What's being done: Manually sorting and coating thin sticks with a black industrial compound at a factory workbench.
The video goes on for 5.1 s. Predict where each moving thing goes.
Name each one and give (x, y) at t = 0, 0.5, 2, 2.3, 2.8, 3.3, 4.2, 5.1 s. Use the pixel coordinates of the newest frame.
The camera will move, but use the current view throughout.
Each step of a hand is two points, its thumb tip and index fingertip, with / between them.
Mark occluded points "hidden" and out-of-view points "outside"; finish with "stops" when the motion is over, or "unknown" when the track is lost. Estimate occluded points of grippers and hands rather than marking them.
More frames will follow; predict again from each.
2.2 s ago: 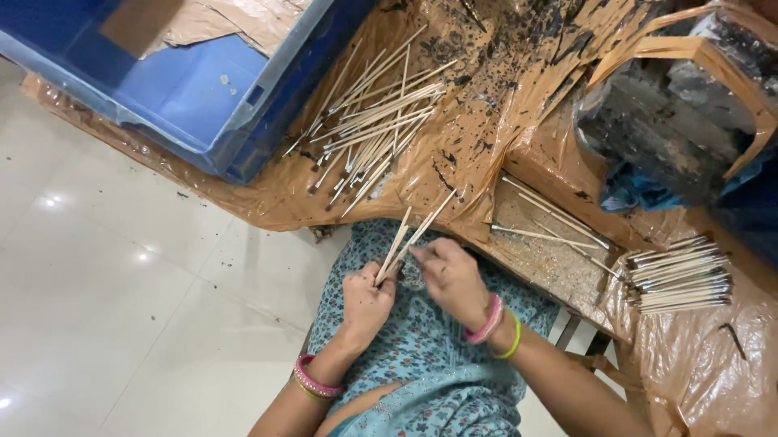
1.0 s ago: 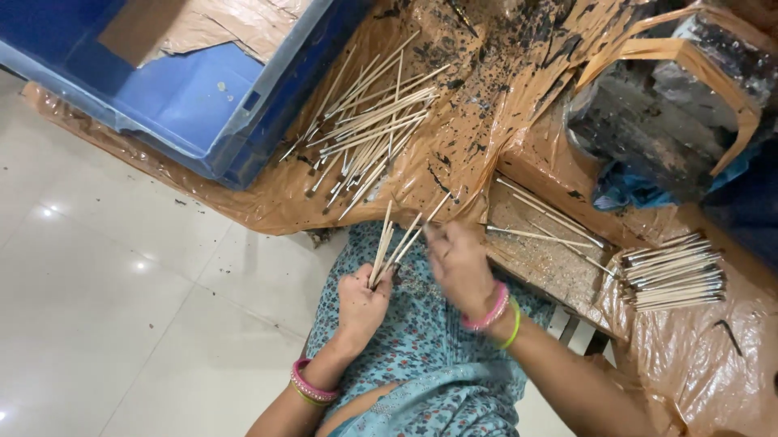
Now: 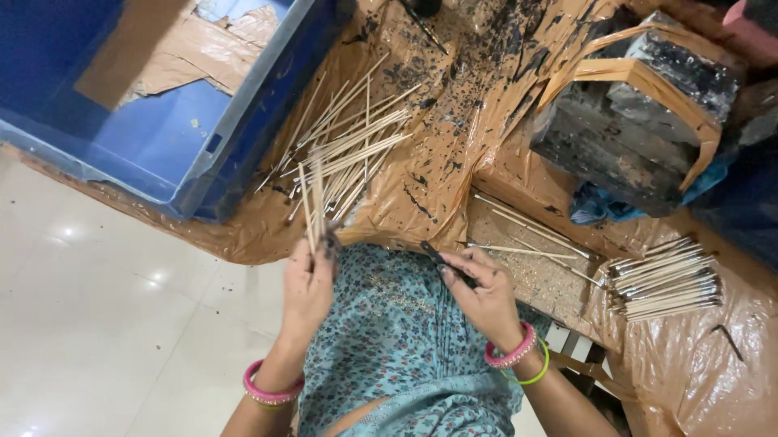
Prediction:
small black scraper blade: (445, 262) (400, 270) (415, 232) (421, 215) (397, 270) (420, 217) (404, 255) (408, 247)
bunch of thin wooden sticks: (312, 212) (385, 258) (386, 284) (391, 289) (346, 267) (363, 275) (344, 271) (339, 263)
left hand: (325, 248)/(329, 228) (398, 287)/(388, 276) (372, 295)/(367, 297) (373, 298)/(369, 295) (371, 287)/(376, 289) stops
right hand: (445, 276)/(441, 258) (407, 279)/(398, 269) (420, 249)/(410, 232) (426, 238)/(417, 223) (410, 281)/(395, 264) (426, 240)/(415, 224) (410, 273)/(396, 257) (409, 268)/(400, 250)

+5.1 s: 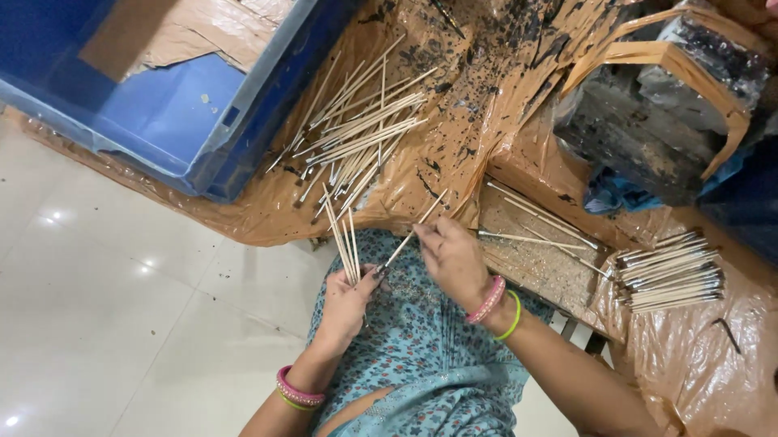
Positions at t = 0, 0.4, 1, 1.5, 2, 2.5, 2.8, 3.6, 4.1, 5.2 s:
small black scraper blade: (418, 231) (446, 233) (417, 241) (426, 202) (407, 241) (412, 231) (415, 228) (424, 225) (388, 261) (418, 229)
bunch of thin wooden sticks: (345, 245) (347, 163) (379, 238) (351, 242) (365, 251) (372, 256) (360, 253) (353, 248) (364, 249) (381, 253)
thin wooden stick with dark tip: (412, 232) (409, 139) (387, 125) stops
left hand: (376, 273)/(382, 273) (359, 198)/(364, 197) (389, 270)/(393, 259) (374, 270)/(379, 271) (380, 272)/(383, 271) (379, 273)/(378, 277) (380, 272)/(381, 272) (376, 271)/(379, 269) (377, 271)/(380, 279) (382, 272)/(382, 282)
right hand: (419, 252)/(410, 233) (449, 246)/(447, 227) (423, 254)/(416, 239) (432, 219)/(424, 202) (415, 254)/(403, 236) (420, 244)/(403, 226) (418, 242)/(405, 228) (425, 240)/(418, 222) (404, 263)/(394, 252) (421, 250)/(409, 232)

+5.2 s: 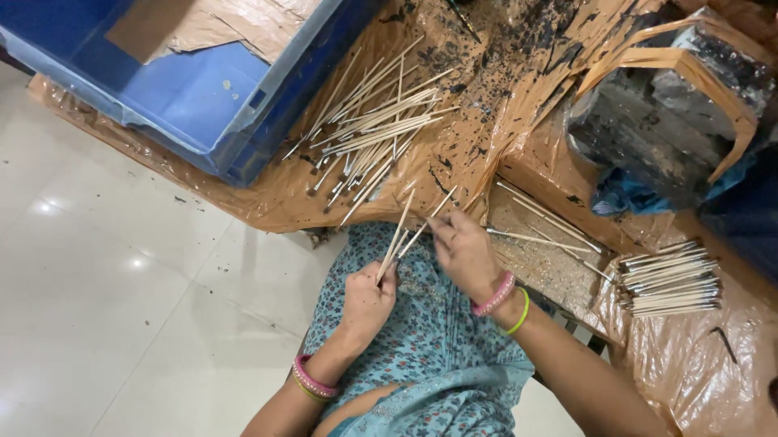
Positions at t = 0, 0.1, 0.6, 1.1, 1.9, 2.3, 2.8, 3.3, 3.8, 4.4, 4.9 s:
small black scraper blade: (432, 225) (425, 235) (428, 222) (420, 236) (460, 258) (445, 244) (454, 219) (435, 189) (417, 227) (419, 227) (438, 192)
bunch of thin wooden sticks: (391, 246) (387, 246) (375, 241) (376, 238) (365, 150) (405, 246) (386, 247) (362, 238) (365, 241) (379, 243) (387, 254)
thin wooden stick with dark tip: (425, 225) (426, 227) (424, 226) (425, 222) (395, 149) (420, 114) stops
thin wooden stick with dark tip: hidden hidden hidden hidden hidden (414, 229) (434, 230) (415, 224) (420, 220) stops
left hand: (391, 266)/(391, 276) (390, 264)/(390, 273) (390, 265)/(393, 278) (391, 265)/(394, 273) (365, 176)/(365, 169) (405, 268)/(407, 259) (387, 269)/(396, 259) (380, 257)/(390, 266) (386, 261)/(388, 264) (389, 255)/(391, 262) (390, 259)/(386, 268)
right hand: (433, 245)/(423, 227) (431, 250)/(422, 230) (431, 244)/(423, 229) (427, 254)/(416, 237) (462, 269)/(460, 249) (452, 274)/(445, 256) (457, 233)/(454, 220) (433, 213)/(425, 199) (426, 249)/(417, 225) (427, 243)/(419, 223) (443, 225)/(432, 202)

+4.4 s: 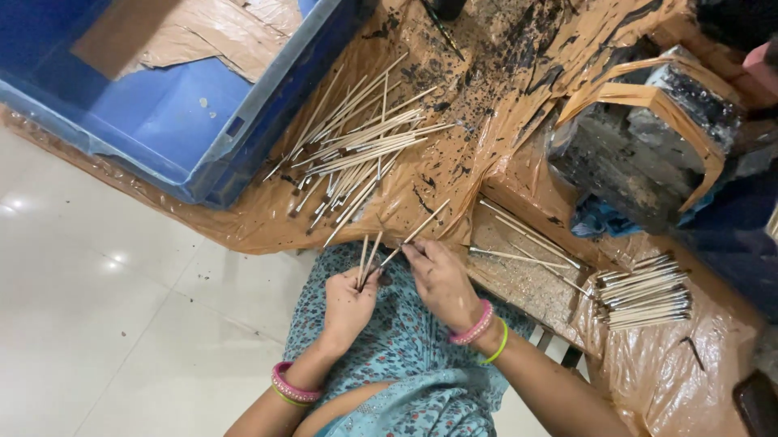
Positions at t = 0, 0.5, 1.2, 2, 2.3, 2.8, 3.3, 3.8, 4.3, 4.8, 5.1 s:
small black scraper blade: (407, 246) (424, 211) (430, 212) (403, 247) (444, 257) (473, 238) (439, 226) (399, 260) (416, 230) (416, 244) (412, 246)
bunch of thin wooden sticks: (367, 261) (375, 273) (371, 265) (373, 254) (334, 189) (419, 247) (358, 265) (371, 289) (367, 279) (363, 277) (362, 274)
thin wooden stick with dark tip: (415, 234) (413, 233) (413, 234) (414, 224) (359, 173) (395, 159) stops
thin wooden stick with dark tip: hidden hidden hidden hidden hidden (461, 241) (413, 237) stops
left hand: (377, 273)/(379, 279) (379, 277)/(375, 286) (382, 278)/(386, 286) (381, 263)/(377, 275) (352, 206)/(345, 204) (430, 265)/(434, 248) (381, 270)/(382, 271) (378, 282)/(375, 284) (382, 277)/(379, 284) (379, 278)/(384, 287) (378, 279)/(386, 281)
right hand: (415, 262)/(407, 242) (430, 243)/(419, 221) (434, 236)/(427, 220) (414, 259)/(406, 247) (446, 265)/(443, 247) (477, 249)/(472, 235) (437, 245)/(432, 226) (410, 273)/(402, 254) (421, 250)/(416, 236) (419, 264)/(410, 246) (415, 266)/(408, 255)

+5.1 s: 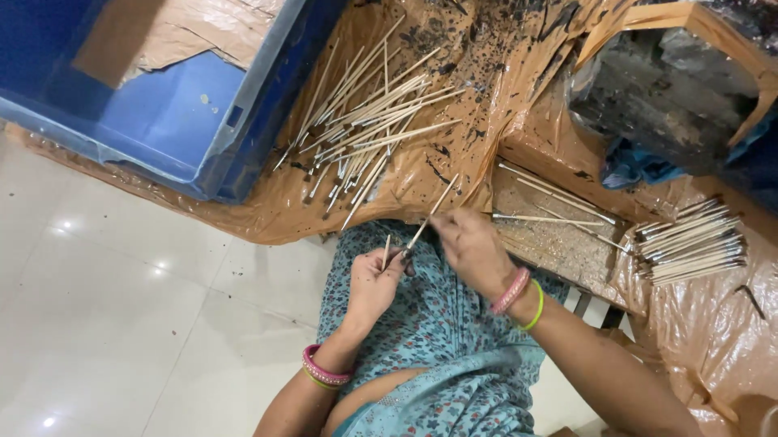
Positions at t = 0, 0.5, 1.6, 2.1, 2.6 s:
small black scraper blade: (433, 220) (424, 235) (409, 245) (469, 199) (470, 213)
bunch of thin wooden sticks: (385, 254) (387, 258) (402, 271) (393, 206) (428, 233)
thin wooden stick with dark tip: (430, 215) (432, 217) (433, 213) (422, 154) (422, 132)
left hand: (402, 257)/(410, 259) (403, 256)/(410, 263) (406, 257)/(398, 266) (396, 204)/(388, 201) (425, 244)/(429, 232)
right hand: (438, 240)/(429, 230) (435, 251)/(424, 232) (427, 244)/(429, 238) (477, 219)/(472, 197) (473, 226)/(467, 212)

